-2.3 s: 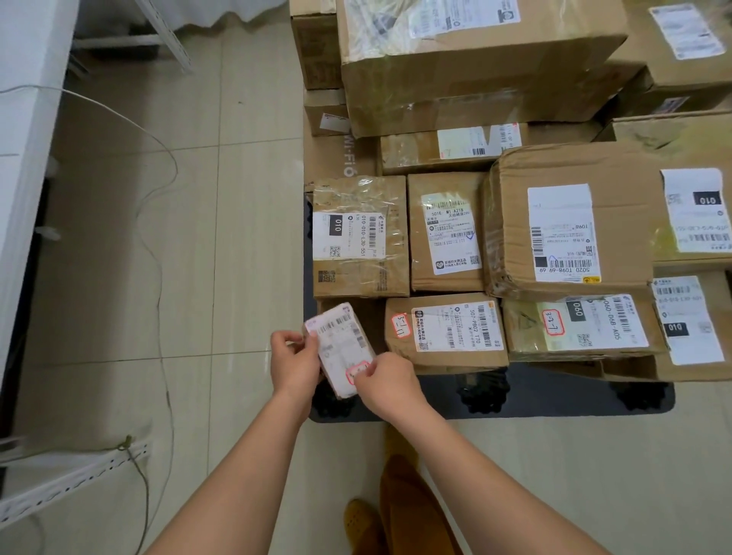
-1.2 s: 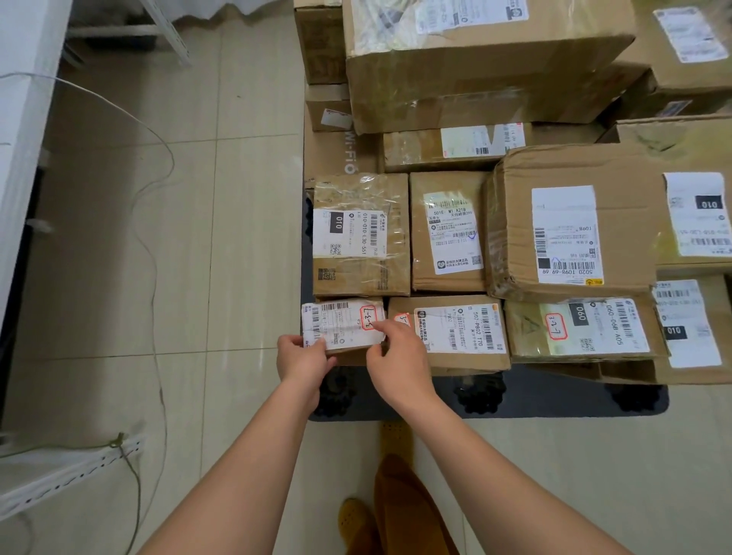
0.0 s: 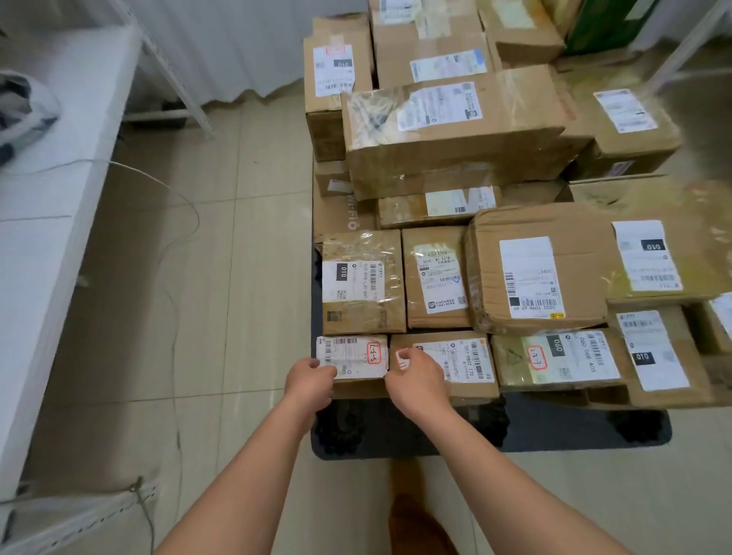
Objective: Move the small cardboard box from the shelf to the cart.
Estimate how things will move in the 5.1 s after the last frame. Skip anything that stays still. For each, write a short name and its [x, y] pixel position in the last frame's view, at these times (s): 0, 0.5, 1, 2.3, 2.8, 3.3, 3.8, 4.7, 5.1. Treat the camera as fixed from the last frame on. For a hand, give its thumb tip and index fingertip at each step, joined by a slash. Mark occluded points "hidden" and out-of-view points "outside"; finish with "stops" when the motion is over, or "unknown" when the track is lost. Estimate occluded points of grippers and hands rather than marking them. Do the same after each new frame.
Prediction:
left hand: [329, 370]/[320, 361] [321, 377]/[326, 370] outside unknown
right hand: [388, 370]/[397, 352] [406, 393]/[416, 364] outside unknown

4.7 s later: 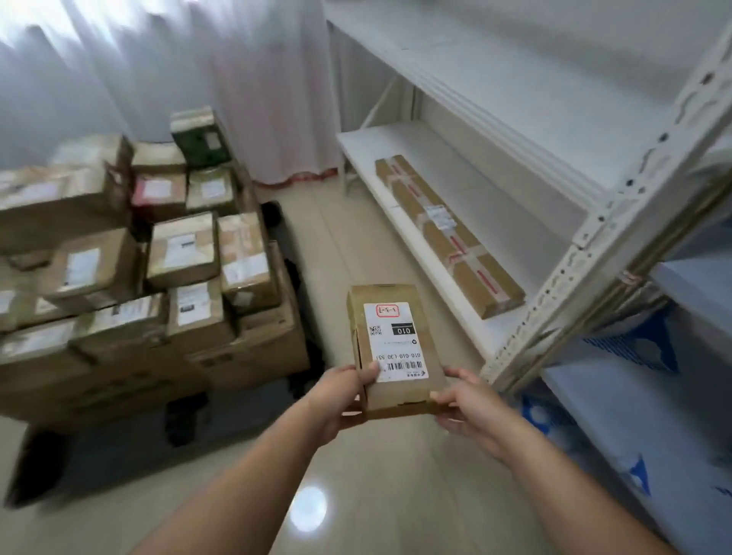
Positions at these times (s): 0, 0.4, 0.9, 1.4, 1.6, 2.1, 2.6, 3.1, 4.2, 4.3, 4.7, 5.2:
flat cardboard box with 010 label and red sticker: [395, 348] [192, 310] [65, 289] outside outside outside outside outside outside outside outside outside
left hand: [380, 364]/[382, 375] [167, 327]/[179, 342] [10, 272]/outside outside outside outside outside outside outside outside outside outside
right hand: [434, 398]/[433, 375] [226, 326]/[234, 332] [124, 290]/[123, 286] outside/[9, 276] outside outside [20, 221]/[36, 220] outside outside outside outside outside

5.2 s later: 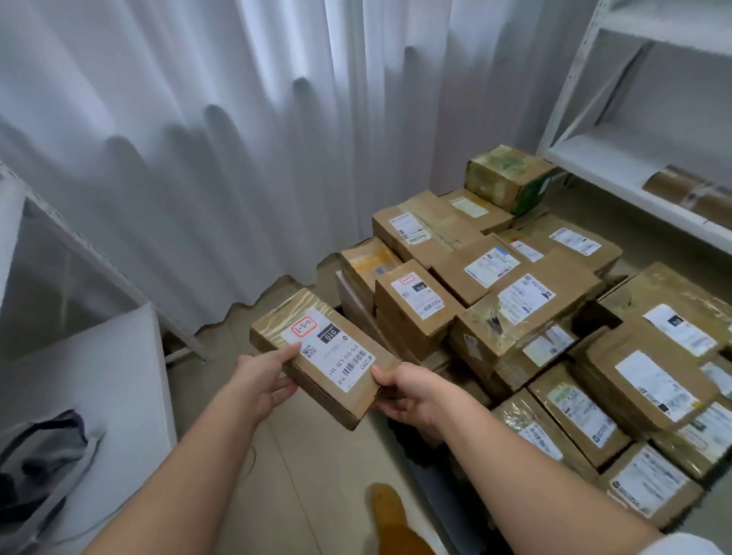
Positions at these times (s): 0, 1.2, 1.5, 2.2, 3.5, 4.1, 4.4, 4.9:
flat cardboard box with 010 label and red sticker: [326, 356] [375, 266] [378, 263] [379, 249] stops
left hand: [302, 344]/[277, 346] [361, 256]/[354, 259] [363, 256]/[357, 254] [362, 216]/[365, 223] outside outside outside unknown
right hand: [371, 375]/[374, 371] [415, 261]/[412, 259] [419, 263]/[414, 261] [418, 233]/[416, 241] outside unknown

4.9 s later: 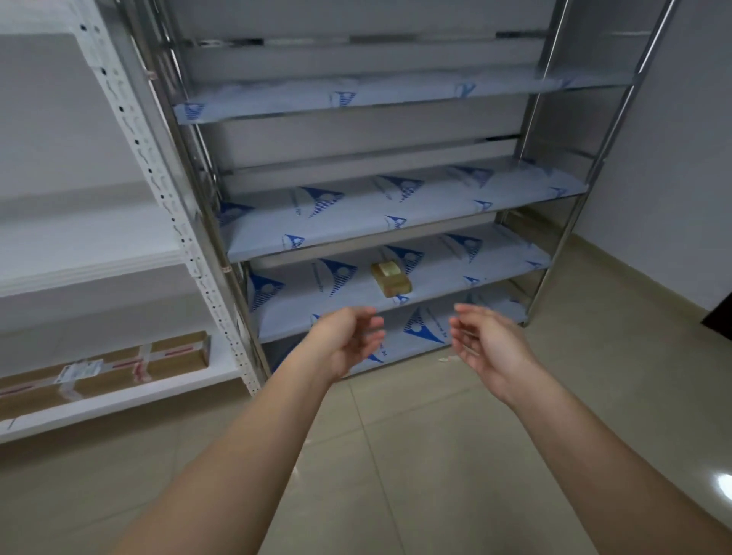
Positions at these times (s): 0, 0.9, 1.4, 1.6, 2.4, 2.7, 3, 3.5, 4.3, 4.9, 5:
flat cardboard box with yellow-taped label: [390, 278] [390, 278] [392, 277] [391, 281] [344, 316] [280, 343] [175, 386] outside outside outside outside
left hand: [369, 316]/[378, 313] [381, 258]/[386, 258] [386, 282]/[382, 287] [389, 286]/[389, 289] [338, 314]/[343, 312] [275, 345]/[282, 341] [160, 389]/[172, 387] outside outside outside outside
right hand: [458, 319]/[452, 307] [417, 253]/[416, 255] [408, 277]/[407, 279] [405, 282]/[406, 285] [349, 290]/[349, 294] [288, 310]/[287, 315] [197, 338]/[194, 345] [24, 447]/[25, 456] outside outside outside

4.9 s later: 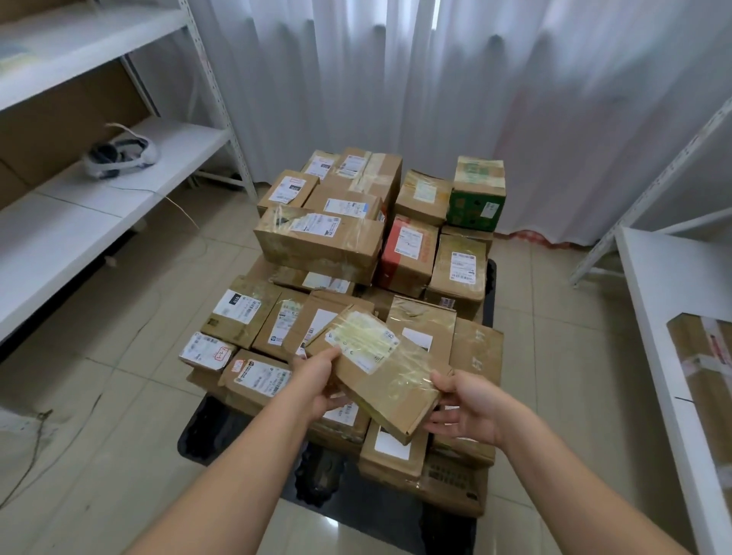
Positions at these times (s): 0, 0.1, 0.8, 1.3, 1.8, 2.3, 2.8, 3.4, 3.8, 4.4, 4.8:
flat cardboard box with yellow-taped label: [377, 368] [379, 371] [406, 372] [389, 453] [375, 448] [377, 436] [387, 426] [263, 398] [172, 388] [243, 335] [282, 325]
left hand: [342, 350]/[329, 353] [333, 351]/[316, 348] [357, 370]/[354, 373] [354, 483]/[354, 472] [360, 511]/[359, 491] [344, 470]/[339, 460] [352, 423]/[346, 435] [199, 412]/[203, 414] [72, 381]/[78, 377] [191, 332]/[196, 331] [243, 326]/[244, 321]
right hand: [429, 382]/[426, 385] [432, 379]/[429, 382] [472, 367]/[469, 370] [439, 435]/[429, 425] [415, 418]/[411, 400] [430, 421]/[429, 417] [433, 408]/[437, 401] [294, 380]/[302, 365] [199, 362]/[215, 350] [228, 324]/[254, 305] [295, 327]/[319, 311]

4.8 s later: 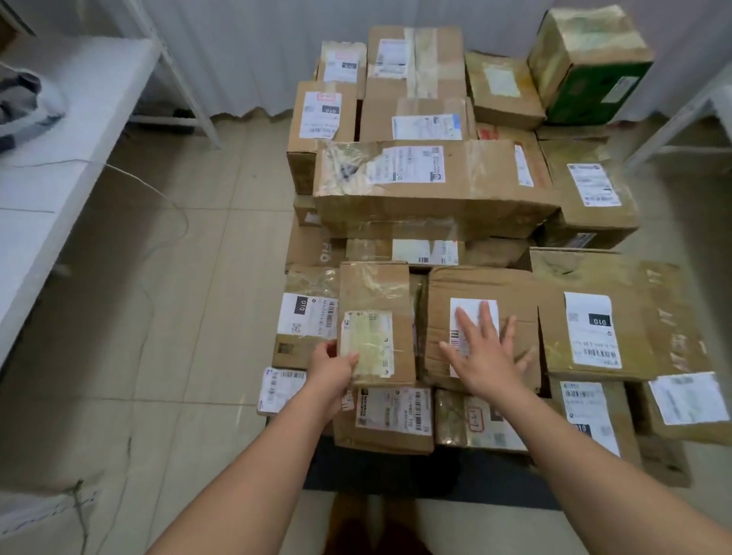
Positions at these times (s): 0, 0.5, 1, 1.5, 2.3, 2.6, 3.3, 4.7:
left hand: [355, 355]/[348, 344] [365, 345]/[355, 331] [373, 353]/[358, 322] [354, 321]/[355, 316] outside unknown
right hand: [440, 340]/[458, 303] [436, 350]/[455, 307] [436, 348]/[456, 307] [479, 345]/[489, 299] outside unknown

